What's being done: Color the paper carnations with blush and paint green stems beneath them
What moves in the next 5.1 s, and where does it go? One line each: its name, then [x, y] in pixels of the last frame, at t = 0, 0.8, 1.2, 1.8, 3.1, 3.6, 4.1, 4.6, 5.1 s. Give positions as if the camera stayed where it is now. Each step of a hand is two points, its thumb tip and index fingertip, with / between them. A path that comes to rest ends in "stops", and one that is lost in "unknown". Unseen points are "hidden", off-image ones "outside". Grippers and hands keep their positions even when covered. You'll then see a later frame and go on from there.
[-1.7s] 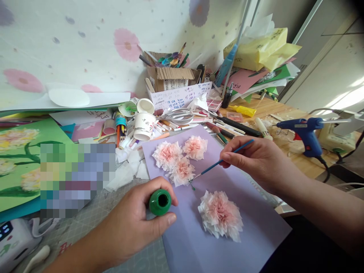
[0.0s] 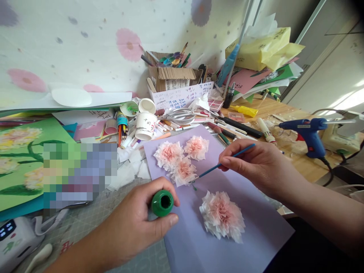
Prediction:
thin blue paintbrush: [223, 163] [223, 160] [226, 157] [220, 160] [224, 156] [234, 171] [247, 187] [233, 172] [233, 169]
left hand: [173, 215]/[173, 209] [173, 215]/[173, 209] [173, 215]/[173, 208] [173, 216]/[174, 209] [173, 216]/[173, 209] [176, 215]/[174, 208] [182, 218]/[173, 210] [179, 217]/[171, 212] [178, 216]/[170, 211]
right hand: [215, 160]/[223, 164] [216, 158]/[225, 161] [221, 153]/[231, 157] [212, 156]/[223, 159] [220, 149]/[229, 153] [250, 159]/[249, 166] [230, 194]/[240, 199] [241, 168]/[240, 168] [244, 158]/[245, 163]

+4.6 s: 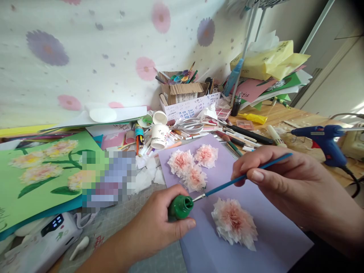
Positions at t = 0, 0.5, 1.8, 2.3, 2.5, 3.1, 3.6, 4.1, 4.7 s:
thin blue paintbrush: [240, 178] [240, 176] [232, 163] [235, 161] [235, 161] [234, 160] [237, 159] [230, 161] [232, 161]
right hand: [246, 175]/[246, 175] [249, 166]/[251, 170] [229, 155]/[237, 162] [234, 151]/[240, 158] [233, 151]/[240, 158] [227, 153]/[239, 158] [233, 149]/[243, 155] [226, 153]/[234, 159] [227, 154]/[236, 159]

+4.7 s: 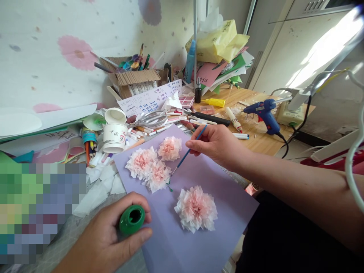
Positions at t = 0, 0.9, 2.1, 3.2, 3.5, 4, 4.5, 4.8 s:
small green paint bottle: [132, 220] [134, 220] [139, 216] stops
thin blue paintbrush: [189, 151] [189, 151] [181, 159] [179, 159] [180, 161] [177, 161] [178, 161] [181, 157]
left hand: [150, 222]/[146, 222] [152, 225]/[146, 226] stops
right hand: [183, 145]/[192, 149] [184, 145]/[195, 148] [171, 155]/[186, 158] [169, 154]/[185, 157] [169, 157]/[184, 159] [167, 157]/[184, 159] [168, 157]/[184, 157] [172, 151]/[186, 154]

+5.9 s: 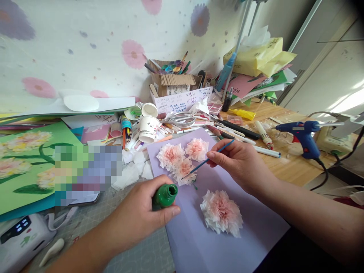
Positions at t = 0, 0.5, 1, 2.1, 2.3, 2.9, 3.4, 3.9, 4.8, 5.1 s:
thin blue paintbrush: [208, 159] [210, 159] [209, 158] [211, 159] [213, 158] [212, 158] [208, 159] [215, 152] [224, 174] [218, 163]
right hand: [205, 153]/[212, 160] [206, 152]/[215, 160] [205, 152]/[213, 158] [203, 151]/[214, 159] [205, 150]/[216, 157] [207, 150]/[216, 157] [204, 151]/[213, 158] [220, 137]/[223, 145] [216, 181]/[217, 182] [220, 164]/[221, 160]

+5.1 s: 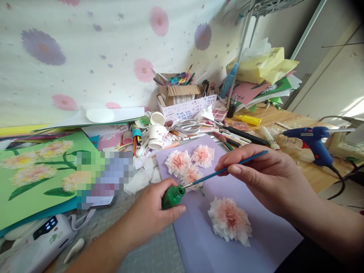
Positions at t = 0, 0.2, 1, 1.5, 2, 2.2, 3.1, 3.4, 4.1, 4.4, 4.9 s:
small green paint bottle: [172, 197] [173, 197] [167, 189] stops
thin blue paintbrush: [224, 170] [222, 168] [221, 160] [218, 163] stops
left hand: [183, 206]/[176, 202] [184, 206]/[176, 203] [179, 194]/[173, 189] [179, 195]/[173, 192] [180, 196]/[172, 194] [180, 196]/[173, 193] [179, 197]/[173, 194] [179, 197]/[173, 194] [180, 197]/[173, 195] stops
right hand: [226, 171]/[227, 167] [226, 166]/[227, 165] [218, 154]/[226, 161] [214, 157]/[222, 162] [213, 158]/[222, 163] [212, 159]/[221, 164] [217, 158]/[221, 163] [216, 158]/[221, 163] stops

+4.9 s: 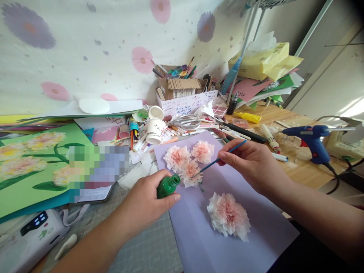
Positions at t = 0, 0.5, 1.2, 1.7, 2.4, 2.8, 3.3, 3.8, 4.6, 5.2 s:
thin blue paintbrush: [219, 159] [219, 159] [220, 159] [221, 159] [222, 159] [220, 159] [219, 159] [218, 159] [217, 157] [224, 166]
right hand: [215, 154]/[222, 159] [217, 153]/[224, 158] [218, 153]/[224, 158] [219, 153]/[224, 157] [220, 152]/[225, 157] [219, 153]/[225, 157] [215, 154]/[223, 157] [215, 153]/[222, 156] [216, 150]/[222, 153] [223, 166]/[227, 165]

